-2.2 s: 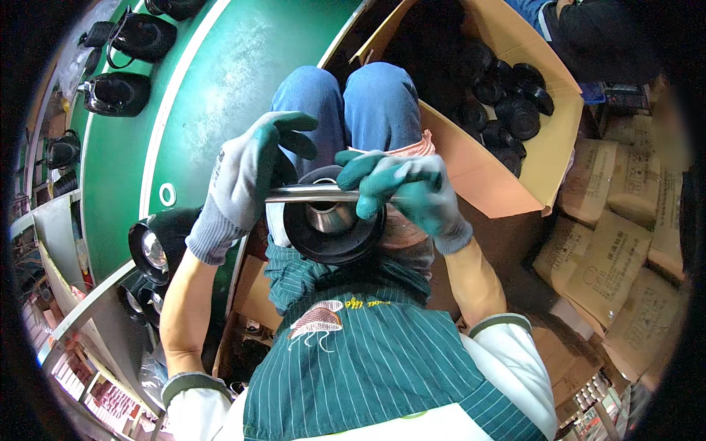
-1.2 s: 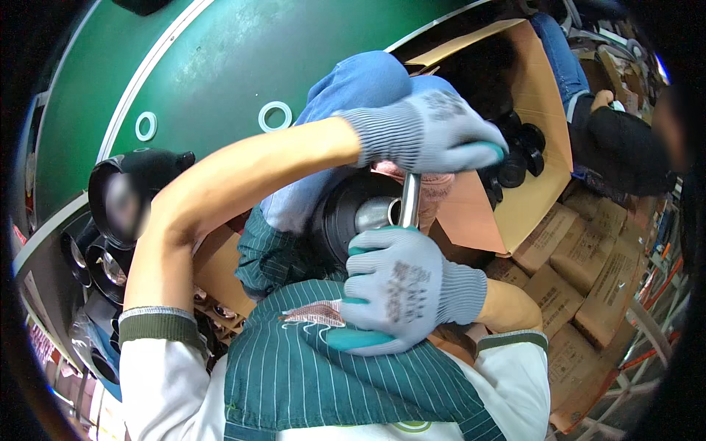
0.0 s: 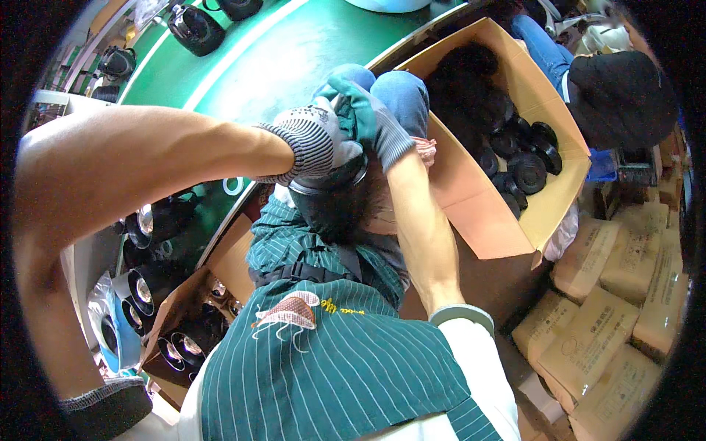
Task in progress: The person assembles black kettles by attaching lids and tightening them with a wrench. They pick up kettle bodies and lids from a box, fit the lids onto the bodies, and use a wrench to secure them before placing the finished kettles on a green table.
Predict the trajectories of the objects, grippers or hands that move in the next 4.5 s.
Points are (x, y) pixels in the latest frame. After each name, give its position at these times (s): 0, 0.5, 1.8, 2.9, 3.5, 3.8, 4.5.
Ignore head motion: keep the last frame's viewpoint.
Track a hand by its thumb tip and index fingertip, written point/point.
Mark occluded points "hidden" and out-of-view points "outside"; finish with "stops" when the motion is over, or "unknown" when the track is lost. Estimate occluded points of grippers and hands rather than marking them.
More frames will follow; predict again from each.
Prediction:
metal T-handle wrench: (344, 138) (345, 130) (366, 153) (381, 155) (372, 152) (350, 128) (351, 133)
black kettle: (331, 193) (326, 198) (339, 197) (342, 197) (345, 203) (345, 185) (343, 166)
left hand: (355, 152)/(315, 115) (346, 173)/(327, 131) (363, 166)/(357, 140) (364, 175)/(373, 140) (365, 183)/(377, 151) (344, 158)/(356, 129) (341, 138)/(370, 109)
right hand: (339, 89)/(324, 93) (361, 102)/(353, 112) (367, 126)/(386, 140) (419, 141)/(419, 127) (383, 250)/(415, 216) (451, 139)/(429, 161) (458, 93)/(445, 148)

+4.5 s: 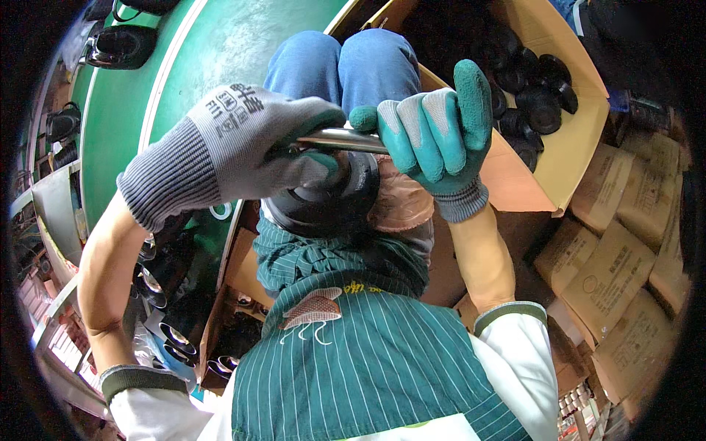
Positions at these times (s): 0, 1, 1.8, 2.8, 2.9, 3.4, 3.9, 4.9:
metal T-handle wrench: (325, 141) (293, 133) (316, 160) (213, 85) stops
black kettle: (325, 198) (330, 185) (320, 205) (336, 178) (313, 137) (78, 127) (109, 93) (113, 81)
black kettle: (160, 234) (160, 234) (160, 234) (160, 234) (160, 234) (160, 234) (160, 234) (133, 189)
left hand: (312, 170)/(342, 113) (320, 164)/(284, 147) (293, 206)/(318, 148) (190, 180)/(174, 146) (212, 217)/(181, 174) (73, 150)/(38, 151) (94, 93)/(65, 100) (167, 234)/(144, 215)
right hand: (471, 72)/(457, 154) (289, 51)/(280, 87) (435, 118)/(408, 165) (318, 305)/(316, 219) (274, 279)/(297, 118) (213, 69)/(193, 95) (202, 189)/(201, 155) (219, 143)/(221, 112)

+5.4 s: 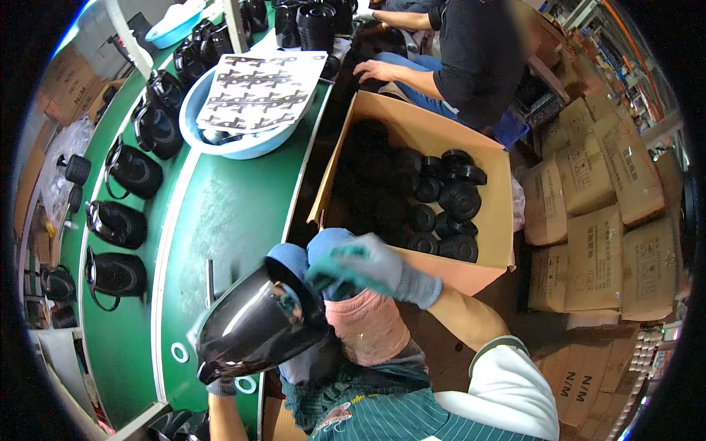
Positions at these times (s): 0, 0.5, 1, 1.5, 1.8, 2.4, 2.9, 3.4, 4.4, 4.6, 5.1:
black kettle: (263, 322) (246, 339) (249, 313) (216, 350) (218, 359) (280, 346) (304, 363) (313, 366) (315, 364) (315, 375) (301, 359)
round black threaded lid: hidden hidden (363, 196) (313, 342) (317, 346) (334, 384) (354, 382) (372, 365) (374, 380) (367, 409) (349, 366)
left hand: (226, 325)/(227, 313) (277, 309)/(277, 306) (305, 292)/(301, 285) (309, 332)/(302, 315) (303, 345)/(294, 325) (290, 371)/(286, 341) (295, 382)/(292, 356) (253, 379)/(248, 364) (285, 371)/(275, 349) (321, 390)/(311, 359) (278, 377)/(274, 356)
right hand: (327, 263)/(321, 265) (338, 166)/(355, 158) (398, 196)/(392, 177) (328, 361)/(318, 320) (327, 379)/(325, 308) (358, 426)/(319, 376) (375, 427)/(336, 364) (371, 394)/(341, 311) (374, 422)/(354, 353) outside/(342, 397) (348, 400)/(314, 323)

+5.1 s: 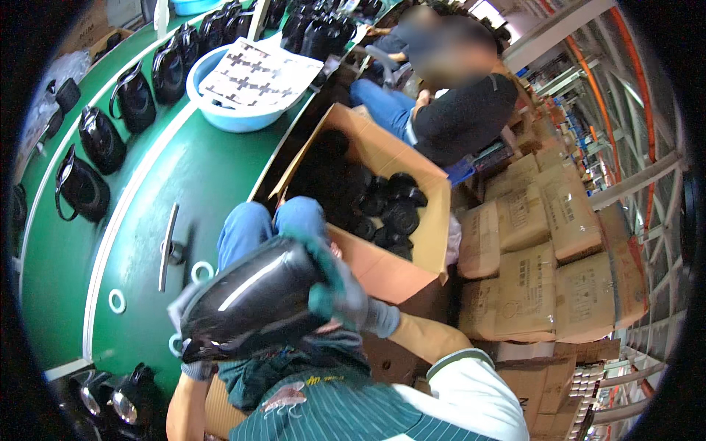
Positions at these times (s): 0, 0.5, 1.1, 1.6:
black kettle: (252, 302) (243, 314) (256, 304) (250, 314)
round black threaded lid: (314, 276) (313, 304) (320, 278) (322, 294)
left hand: (231, 308)/(231, 285) (204, 299)/(201, 279) stops
right hand: (312, 308)/(287, 237) (322, 354)/(297, 252) (314, 312)/(306, 252) (333, 323)/(305, 245)

